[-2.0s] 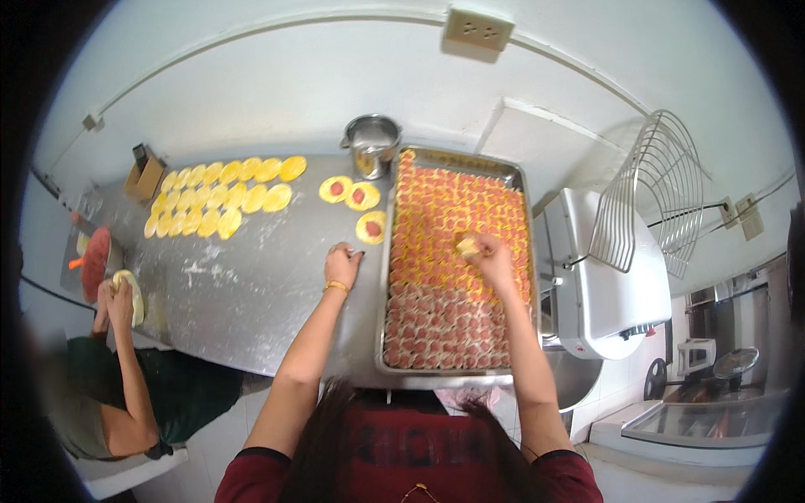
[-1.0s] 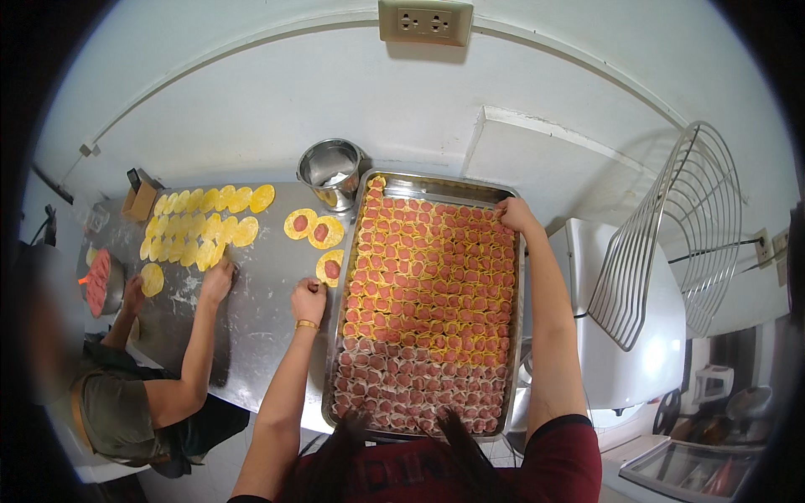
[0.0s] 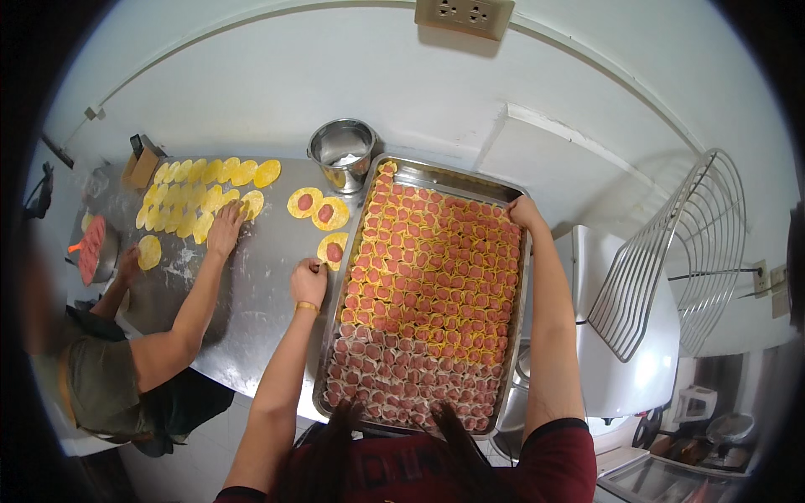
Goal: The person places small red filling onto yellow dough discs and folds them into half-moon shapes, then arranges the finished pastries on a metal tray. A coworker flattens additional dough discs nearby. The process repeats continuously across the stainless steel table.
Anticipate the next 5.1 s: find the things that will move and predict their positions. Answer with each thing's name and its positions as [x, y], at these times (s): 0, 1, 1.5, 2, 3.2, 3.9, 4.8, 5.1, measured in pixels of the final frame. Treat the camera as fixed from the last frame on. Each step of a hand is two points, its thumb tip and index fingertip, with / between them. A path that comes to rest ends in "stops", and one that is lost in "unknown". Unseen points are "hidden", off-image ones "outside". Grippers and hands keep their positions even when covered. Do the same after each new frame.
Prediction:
yellow dough wrapper with red filling: [333, 250] [313, 283] [279, 343] [273, 367] [276, 372] [281, 381] [282, 384] [282, 377]
left hand: [322, 265]/[317, 264] [303, 292]/[303, 290] [273, 334]/[280, 327] [275, 360]/[279, 348] [286, 369]/[283, 362] [300, 379]/[294, 369] [303, 382]/[295, 372] [302, 374]/[294, 365]
right hand: [511, 211]/[507, 211] [506, 200]/[501, 193] [306, 328]/[307, 325] [300, 360]/[298, 350] [298, 374]/[298, 352] [303, 372]/[299, 367] [304, 378]/[299, 372] [305, 371]/[298, 365]

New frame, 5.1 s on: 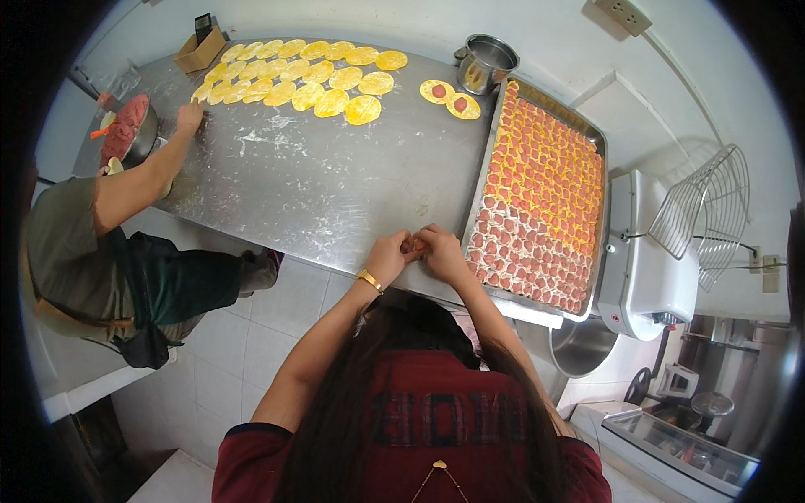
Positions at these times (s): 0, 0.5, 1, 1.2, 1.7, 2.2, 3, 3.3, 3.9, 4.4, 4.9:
yellow dough wrapper with red filling: [414, 246] [418, 239] [412, 239] [408, 236] [397, 241] [488, 192] [593, 141] [590, 132] [514, 96] [589, 136] [584, 143]
left hand: [416, 253]/[408, 244] [413, 248]/[409, 238] [409, 244]/[407, 233] [407, 239]/[406, 232] [394, 227]/[405, 227] [402, 223]/[418, 221] [382, 209]/[384, 207] [399, 242]/[395, 229] [415, 243]/[409, 228] stops
right hand: [424, 248]/[418, 241] [427, 244]/[420, 232] [425, 242]/[415, 227] [422, 242]/[412, 229] [400, 247]/[397, 233] [412, 242]/[411, 229] [589, 150]/[587, 137] [587, 135]/[584, 125] [516, 101]/[514, 92] [591, 139]/[586, 134] [586, 149]/[584, 145]

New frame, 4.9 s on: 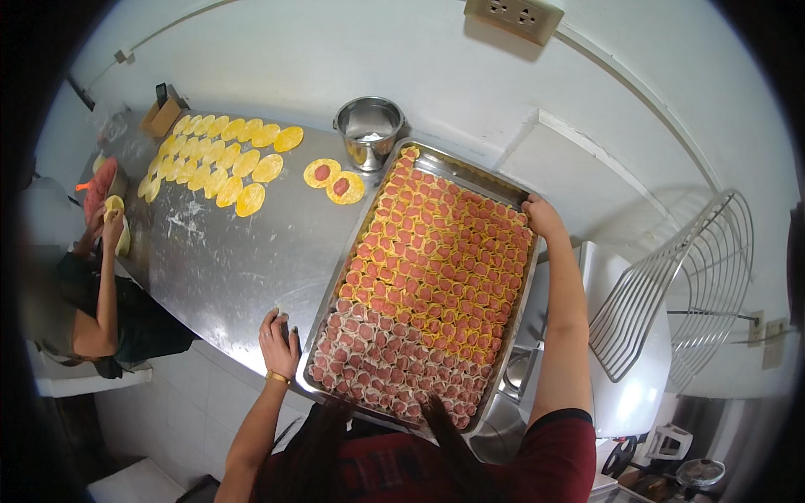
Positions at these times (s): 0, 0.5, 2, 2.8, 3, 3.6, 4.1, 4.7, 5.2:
yellow dough wrapper with red filling: [322, 172] [322, 172] [322, 172] [322, 172] [322, 172] [322, 172] [322, 172] [308, 197] [267, 319]
left hand: [291, 333]/[283, 319] [292, 334]/[284, 320] [290, 331]/[282, 318] [289, 330]/[281, 318] [291, 332]/[282, 318] [293, 321]/[286, 311] [316, 187]/[311, 183] [301, 190]/[314, 188] [250, 299]/[266, 301]
right hand: [528, 217]/[525, 212] [527, 217]/[525, 209] [523, 214]/[524, 216] [526, 223]/[527, 221] [529, 218]/[530, 220] [540, 206]/[537, 197] [501, 381]/[503, 366] [455, 388]/[457, 373] [525, 214]/[521, 206]

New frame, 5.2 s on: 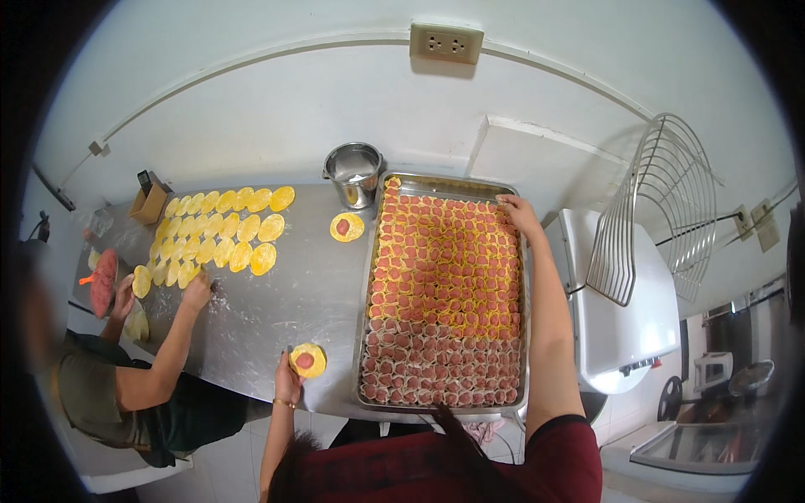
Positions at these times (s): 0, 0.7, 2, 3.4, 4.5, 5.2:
yellow dough wrapper with red filling: [307, 361] [308, 369] [311, 368] [313, 368] [311, 368] [309, 340]
left hand: [284, 350]/[298, 349] [281, 362]/[294, 361] [285, 363]/[296, 361] [291, 365]/[302, 364] [287, 360]/[299, 364] [294, 336]/[306, 330]
right hand: [502, 205]/[497, 200] [486, 201]/[492, 215] [456, 190]/[465, 204] [415, 189]/[426, 203] [484, 198]/[496, 213] [367, 287]/[362, 279]

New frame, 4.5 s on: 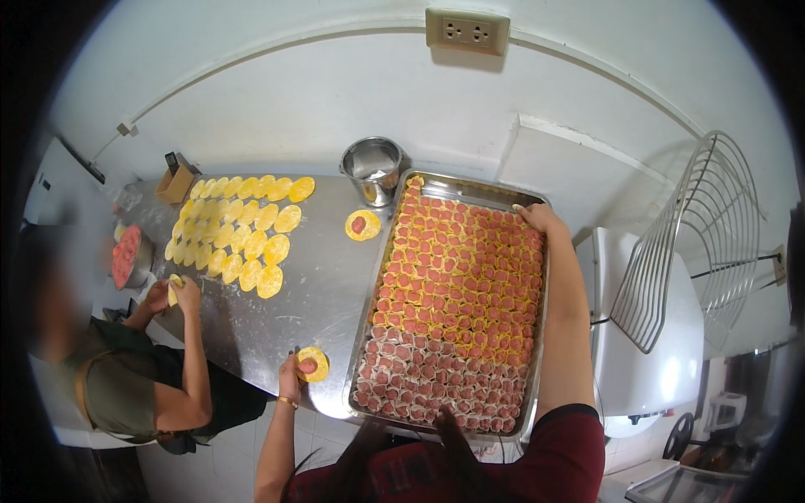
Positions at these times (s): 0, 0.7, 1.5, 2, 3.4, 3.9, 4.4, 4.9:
yellow dough wrapper with red filling: [311, 365] [320, 335] [326, 343] [311, 338] [326, 365] [328, 364] [328, 362] [331, 358]
left hand: [291, 352]/[302, 356] [299, 330]/[311, 326] [318, 351]/[317, 337] [305, 347]/[301, 341] [327, 371]/[320, 363] [329, 370]/[319, 363] [332, 366]/[322, 359] [326, 363]/[324, 350]
right hand: [514, 205]/[526, 223] [375, 291]/[372, 282] [335, 347]/[332, 336] [320, 347]/[318, 335] [335, 362]/[326, 355] [336, 360]/[327, 353] [340, 362]/[330, 351] [342, 364]/[336, 350]

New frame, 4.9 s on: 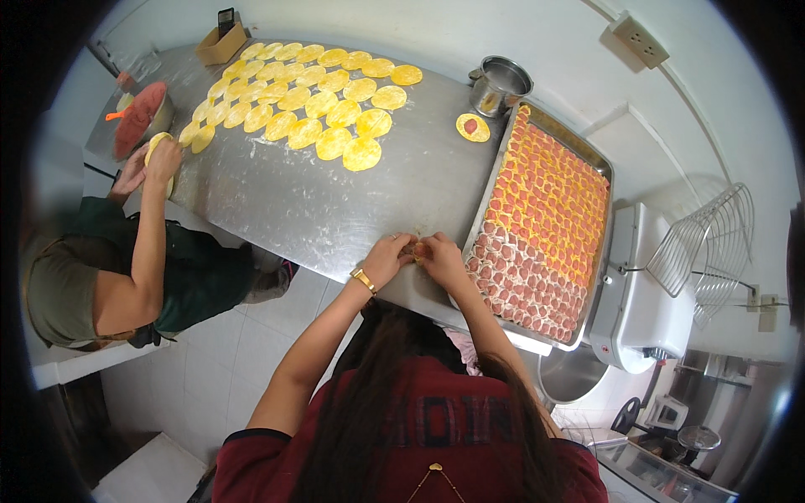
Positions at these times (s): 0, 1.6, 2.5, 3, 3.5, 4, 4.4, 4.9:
yellow dough wrapper with red filling: [416, 249] [422, 245] [404, 244] [534, 142] [530, 127] stops
left hand: [410, 254]/[413, 239] [418, 251]/[412, 242] [403, 248]/[401, 238] [386, 259]/[388, 248] [382, 264]/[379, 254] stops
right hand: [425, 257]/[422, 241] [430, 249]/[425, 233] [420, 248]/[411, 235] [530, 145]/[534, 134] [534, 132]/[530, 120] stops

